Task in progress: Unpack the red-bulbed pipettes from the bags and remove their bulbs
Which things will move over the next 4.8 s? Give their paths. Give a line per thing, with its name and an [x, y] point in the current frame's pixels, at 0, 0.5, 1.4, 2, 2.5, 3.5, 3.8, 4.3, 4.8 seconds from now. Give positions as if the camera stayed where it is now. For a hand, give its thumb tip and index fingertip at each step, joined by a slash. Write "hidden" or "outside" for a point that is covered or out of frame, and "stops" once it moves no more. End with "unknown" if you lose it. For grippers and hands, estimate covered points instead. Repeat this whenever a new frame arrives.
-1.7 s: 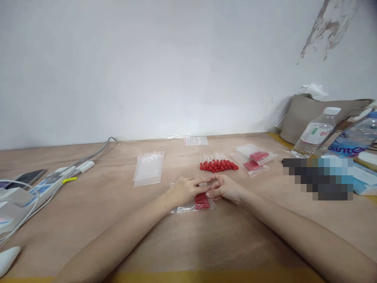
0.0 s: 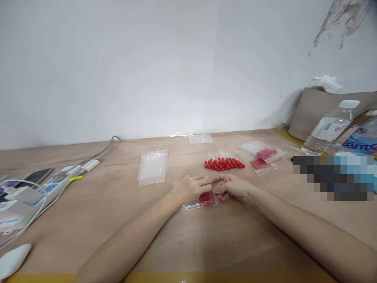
bunch of red-bulbed pipettes: hidden hidden hidden [204, 190] [202, 188] [202, 160] [201, 163] stops
left hand: [209, 189]/[210, 191] [208, 187]/[209, 187] [202, 181]/[207, 183] [201, 208]/[202, 184] [198, 208]/[198, 185] [192, 157]/[194, 160] [202, 152]/[203, 159] [194, 165]/[195, 163] [194, 198]/[196, 179]
right hand: [212, 192]/[210, 184] [206, 187]/[212, 191] [213, 189]/[210, 190] [203, 195]/[200, 193] [204, 188]/[200, 186] [202, 163]/[199, 164] [207, 157]/[205, 159] [206, 188]/[202, 188] [199, 198]/[198, 196]

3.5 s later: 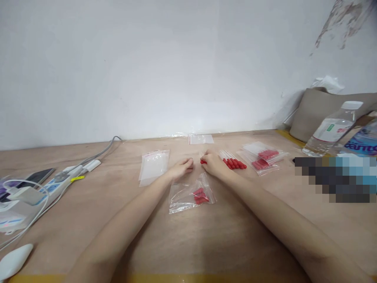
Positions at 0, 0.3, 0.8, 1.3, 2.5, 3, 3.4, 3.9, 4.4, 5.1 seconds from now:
bunch of red-bulbed pipettes: [198, 192] [198, 192] [198, 192] [198, 193] [224, 164] [193, 180] [193, 165] stops
left hand: [194, 158]/[195, 161] [204, 153]/[204, 160] [195, 166]/[196, 164] [195, 199]/[197, 179] [192, 204]/[189, 178] [202, 173]/[201, 177] [199, 160]/[196, 161] [202, 161]/[194, 161] [190, 205]/[197, 192] [191, 204]/[198, 189]
right hand: [204, 164]/[201, 165] [209, 158]/[206, 159] [207, 189]/[203, 189] [201, 199]/[199, 197] [227, 159]/[226, 156] [202, 189]/[193, 186] [216, 184]/[210, 182] [216, 187]/[211, 188] [206, 201]/[200, 201] [203, 213]/[202, 211]

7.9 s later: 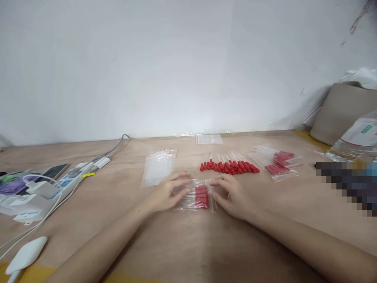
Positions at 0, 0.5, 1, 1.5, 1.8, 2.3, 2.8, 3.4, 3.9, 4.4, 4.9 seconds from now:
clear zip bag: [194, 194] [192, 195] [193, 200] [190, 205] [190, 205] [190, 206] [189, 204] [194, 200] stops
bunch of red-bulbed pipettes: [200, 191] hidden hidden hidden hidden hidden hidden [198, 195] [200, 194] [209, 194] [212, 190]
left hand: [188, 190]/[195, 181] [207, 201]/[209, 180] [211, 196]/[215, 194] [202, 191]/[206, 196] [204, 193]/[207, 197] [205, 198]/[202, 201] [199, 191]/[205, 191] [196, 206]/[198, 184] [198, 207]/[199, 185] stops
right hand: [212, 193]/[209, 187] [209, 195]/[211, 198] [208, 195]/[213, 201] [216, 194]/[212, 192] [214, 196]/[211, 201] [212, 199]/[214, 204] [211, 194]/[205, 196] [205, 212]/[201, 196] [202, 196]/[199, 196] [202, 207]/[201, 199] [211, 194]/[207, 189]

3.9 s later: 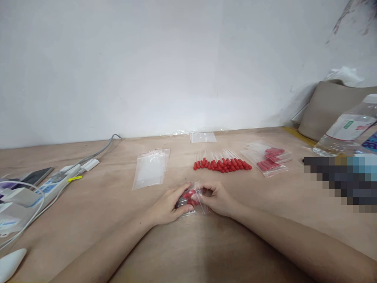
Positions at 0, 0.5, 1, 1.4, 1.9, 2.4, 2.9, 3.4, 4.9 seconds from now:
bunch of red-bulbed pipettes: [191, 194] [201, 194] [203, 190] [232, 162] [194, 178] [189, 161] [190, 165] stops
red-bulbed pipette: hidden hidden hidden [233, 165] [195, 191] [174, 189] [159, 188] [172, 166] [186, 168]
bunch of red-bulbed pipettes: hidden hidden [194, 201] [194, 201] [194, 201] [194, 201] [194, 201] [194, 201] [207, 197]
left hand: [191, 207]/[192, 185] [190, 210]/[191, 184] [189, 210]/[192, 185] [179, 186]/[180, 177] unknown
right hand: [194, 196]/[192, 196] [195, 207]/[194, 199] [204, 193]/[200, 189] [235, 157]/[232, 157] [203, 188]/[196, 174] [215, 192]/[210, 186] [214, 191]/[209, 188] [213, 191]/[209, 189] [210, 202]/[206, 200]

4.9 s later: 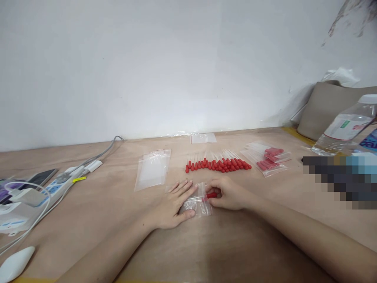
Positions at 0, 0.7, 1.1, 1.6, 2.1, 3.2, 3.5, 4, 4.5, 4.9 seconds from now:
clear zip bag: [190, 200] [189, 201] [188, 201] [189, 203] [189, 203] [185, 203] [173, 193] [145, 175] [146, 176] [147, 177]
clear zip bag of pipettes: [269, 152] [269, 152] [269, 152] [269, 152] [269, 152] [269, 152] [269, 152] [268, 152] [252, 160] [232, 169]
clear zip bag of pipettes: hidden hidden hidden hidden hidden hidden hidden [269, 156] [252, 164] [233, 174]
bunch of red-bulbed pipettes: [209, 196] [216, 197] [234, 173] [201, 175] [190, 165] stops
right hand: [211, 200]/[207, 199] [222, 201]/[217, 201] [236, 179]/[233, 178] [212, 187]/[204, 184] [208, 202]/[206, 201] [209, 205]/[204, 199] [250, 149]/[249, 147] [270, 155]/[271, 155] unknown

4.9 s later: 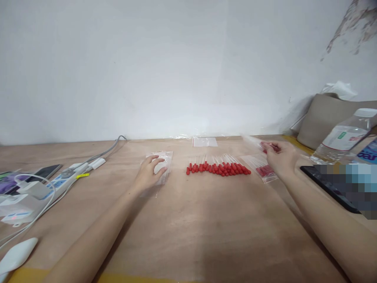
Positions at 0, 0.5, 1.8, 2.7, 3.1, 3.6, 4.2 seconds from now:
clear zip bag of pipettes: [232, 172] [192, 189] [187, 194] [189, 196] [186, 196] [187, 197] [191, 202]
clear zip bag of pipettes: [233, 177] [194, 194] [224, 205] [263, 196] stops
left hand: [166, 167]/[164, 161] [181, 176]/[184, 166] [195, 212]/[199, 189] [206, 194]/[209, 197] [202, 190]/[205, 183] [202, 184]/[206, 181] [203, 192]/[206, 197]

